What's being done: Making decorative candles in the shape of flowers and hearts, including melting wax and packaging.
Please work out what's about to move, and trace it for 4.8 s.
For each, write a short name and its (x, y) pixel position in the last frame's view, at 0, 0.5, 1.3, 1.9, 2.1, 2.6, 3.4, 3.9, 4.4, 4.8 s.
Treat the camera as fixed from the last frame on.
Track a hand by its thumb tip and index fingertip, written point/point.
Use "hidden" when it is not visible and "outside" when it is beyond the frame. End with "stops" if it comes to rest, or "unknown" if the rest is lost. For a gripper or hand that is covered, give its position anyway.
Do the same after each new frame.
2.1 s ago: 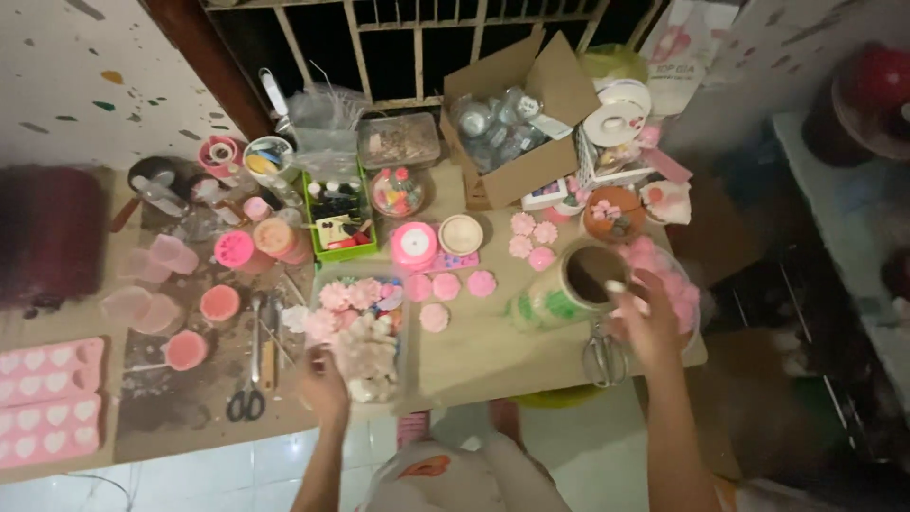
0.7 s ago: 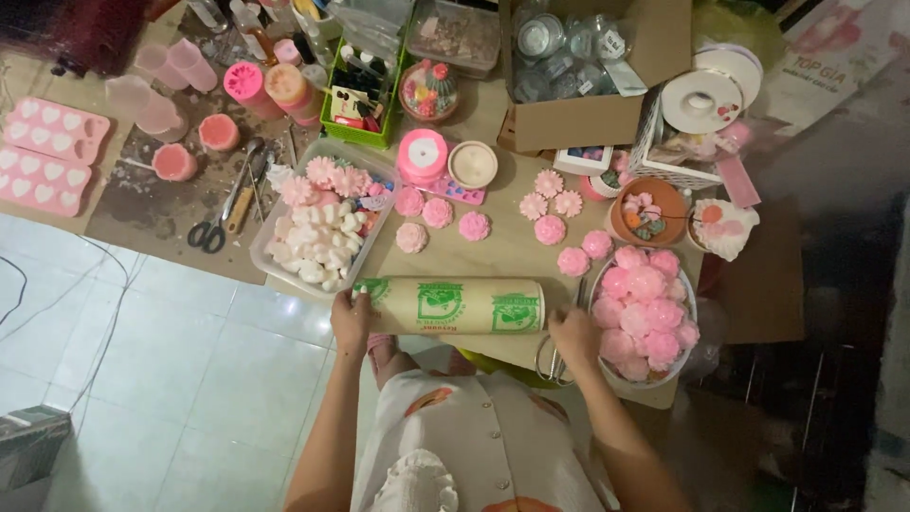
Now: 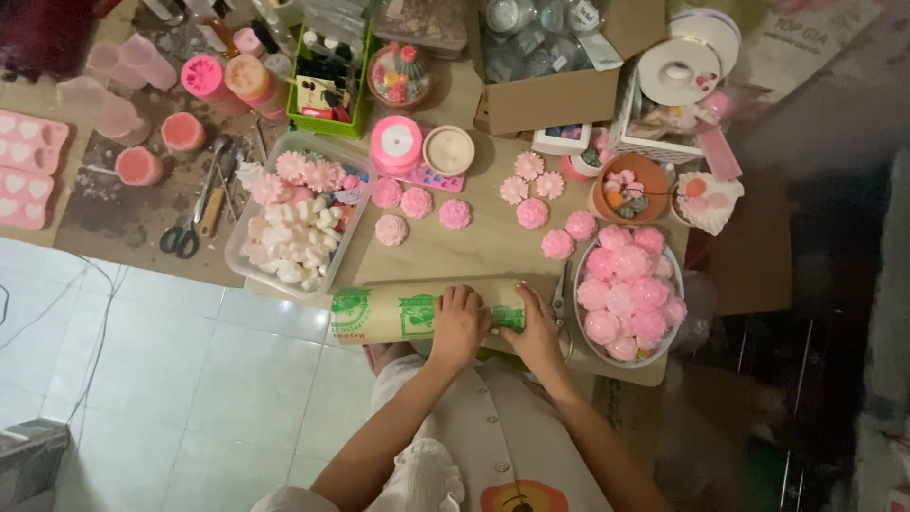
large silver scissors: (560, 313) (560, 313) (560, 313) (560, 313) (560, 313) (560, 313) (563, 314) (571, 346) (539, 307) (546, 322)
left hand: (485, 314)/(479, 303) (480, 294)/(481, 292) (500, 264)/(498, 267) (509, 267)/(510, 264) (511, 268)/(510, 262) (511, 269)/(513, 262) (530, 272)/(531, 267) (517, 271)/(520, 265) (510, 269)/(517, 263) (511, 239)/(517, 237)
right hand: (501, 330)/(519, 286) (510, 324)/(519, 281) (523, 291)/(519, 282) (521, 276)/(521, 263) (522, 275)/(521, 261) (543, 270)/(545, 262) (547, 342)/(577, 324) (566, 365)/(581, 355) (542, 328)/(559, 292) (541, 329)/(557, 319)

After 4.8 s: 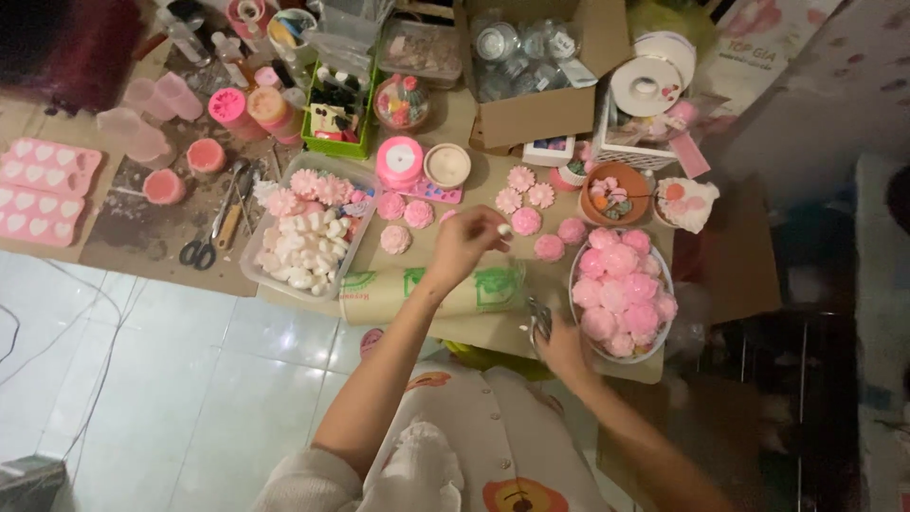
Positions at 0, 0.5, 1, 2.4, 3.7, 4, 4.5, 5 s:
roll of cling film with green print: (432, 293) (432, 293) (432, 293) (432, 293) (413, 301) stops
small scrap of clear film: (505, 238) (499, 270) (528, 323) hidden hidden hidden hidden hidden
left hand: (498, 229)/(504, 227) (488, 268)/(491, 257) (518, 318)/(521, 311) unknown
right hand: (534, 328)/(549, 319) (538, 337)/(562, 333) (538, 335)/(531, 329) (706, 418)/(692, 416) (420, 316)/(415, 292) (409, 310)/(405, 296) (406, 300)/(405, 292) (408, 298)/(403, 286)

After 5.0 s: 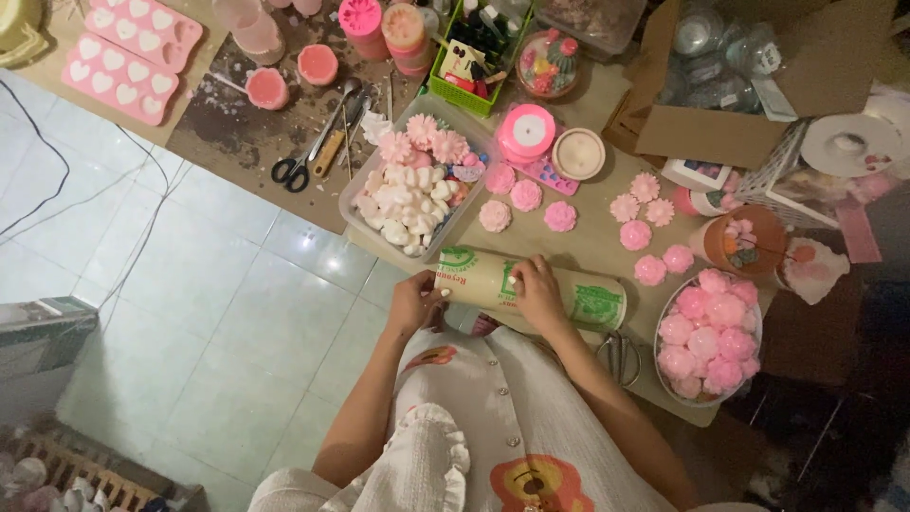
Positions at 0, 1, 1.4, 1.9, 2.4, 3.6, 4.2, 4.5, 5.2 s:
roll of cling film with green print: (529, 289) (527, 298) (525, 296) (530, 286) (531, 278) (527, 280) (528, 277) (534, 277) (549, 274)
left hand: (446, 292)/(440, 282) (441, 311)/(431, 304) (440, 307)/(436, 295) (444, 295)/(438, 285) (446, 277)/(437, 267) (445, 279)/(435, 268) (471, 273)/(469, 241) (483, 270)/(483, 267) (460, 295)/(465, 291)
right hand: (515, 283)/(513, 270) (496, 312)/(500, 286) (495, 311)/(500, 299) (509, 281)/(508, 274) (511, 260)/(507, 256) (512, 267)/(509, 260) (511, 263)/(510, 257) (509, 278)/(508, 256) (523, 292)/(520, 286)

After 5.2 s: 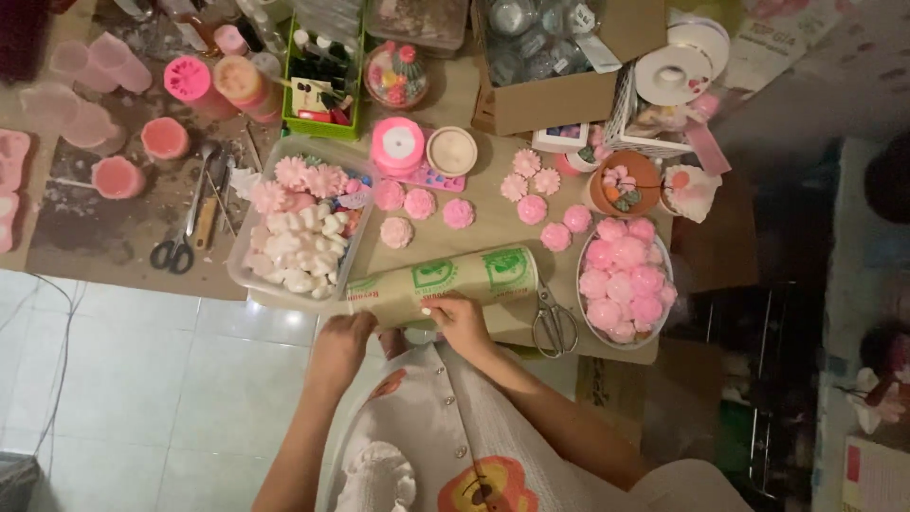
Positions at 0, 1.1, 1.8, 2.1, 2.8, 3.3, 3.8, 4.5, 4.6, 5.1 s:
pale pink flower candle: (397, 232) (397, 232) (397, 247) (425, 231) (438, 227) (410, 266) (403, 274) (411, 274) (409, 270) (405, 263)
left hand: (366, 329)/(370, 324) (388, 299)/(381, 300) (367, 322)/(363, 320) (370, 312)/(367, 310) (395, 269)/(401, 266) (395, 256)/(404, 250) (392, 237)/(402, 234) (377, 255)/(395, 239) (387, 280)/(401, 253) (403, 273)/(400, 255)
right hand: (430, 309)/(426, 303) (519, 297)/(530, 298) (402, 257)/(387, 229) (413, 247)/(423, 215) (440, 228)/(441, 209) (420, 251)/(411, 249) (408, 285)/(397, 251) (412, 291)/(404, 266) (410, 290)/(403, 266) (416, 281)/(420, 250)

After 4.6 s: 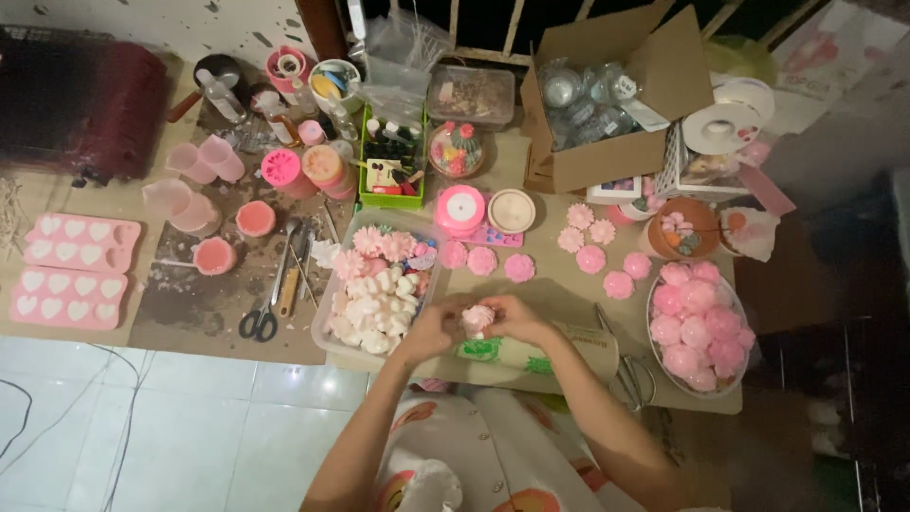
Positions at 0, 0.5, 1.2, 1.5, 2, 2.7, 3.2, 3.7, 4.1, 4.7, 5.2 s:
large silver scissors: (627, 364) (627, 364) (624, 369) (623, 430) (543, 349) (555, 344) (511, 343) (630, 373) (648, 350) outside outside
pale pink flower candle: (478, 319) (475, 312) (483, 312) (482, 311) (481, 313) (488, 295) (486, 295) (501, 279) (617, 285) (701, 297) (697, 317)
sheet of clear cling film: hidden hidden hidden hidden hidden hidden hidden (492, 296) (597, 304) (636, 313) (649, 319)
left hand: (462, 330)/(473, 303) (474, 322)/(468, 305) (472, 305)/(477, 300) (471, 304)/(473, 298) (469, 306)/(477, 296) (476, 293)/(488, 282) (474, 288)/(483, 280) (475, 271)/(488, 271) (562, 276)/(575, 273) (632, 278)/(647, 281) (643, 293)/(658, 300)
right hand: (481, 338)/(471, 315) (485, 328)/(485, 298) (615, 398)/(632, 395) (623, 426)/(598, 446) (555, 332)/(520, 360) (558, 363)/(558, 318) (512, 358)/(521, 327) (596, 385)/(613, 377) (609, 376)/(629, 367) (659, 336)/(656, 319) (667, 327)/(672, 320)

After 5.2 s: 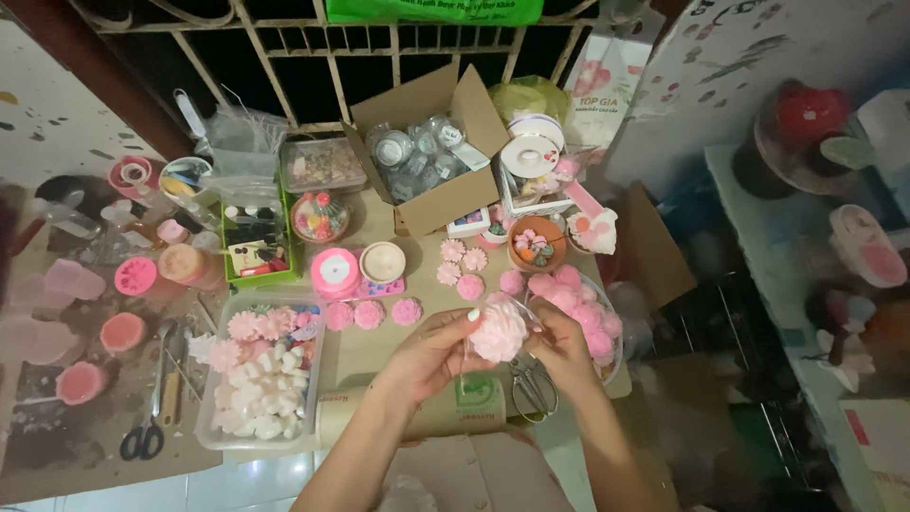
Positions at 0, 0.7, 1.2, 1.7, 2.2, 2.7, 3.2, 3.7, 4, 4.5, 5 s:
pale pink flower candle: (498, 330) (500, 376) (502, 349) (504, 363) (504, 364) (511, 379) (507, 383) (503, 363) (501, 368) (512, 377) (525, 358)
sheet of clear cling film: (498, 337) (506, 373) (506, 351) (505, 364) (506, 367) (519, 379) (513, 382) (503, 364) (501, 368) (512, 377) (525, 358)
left hand: (475, 316)/(498, 318) (488, 344)/(508, 345) (487, 350)/(493, 319) (497, 396)/(501, 335) (499, 398)/(506, 336) (504, 413)/(514, 352) (502, 420)/(511, 360) (502, 394)/(508, 336) (495, 402)/(511, 331) (505, 410)/(524, 343) (506, 374)/(513, 288)
right hand: (521, 339)/(524, 332) (514, 366)/(511, 343) (531, 377)/(536, 360) (525, 369)/(525, 352) (537, 382)/(531, 378) (561, 383)/(558, 371) (547, 370)/(543, 371) (516, 355)/(509, 336) (500, 391)/(489, 363) (523, 379)/(508, 372) (562, 353)/(548, 338)

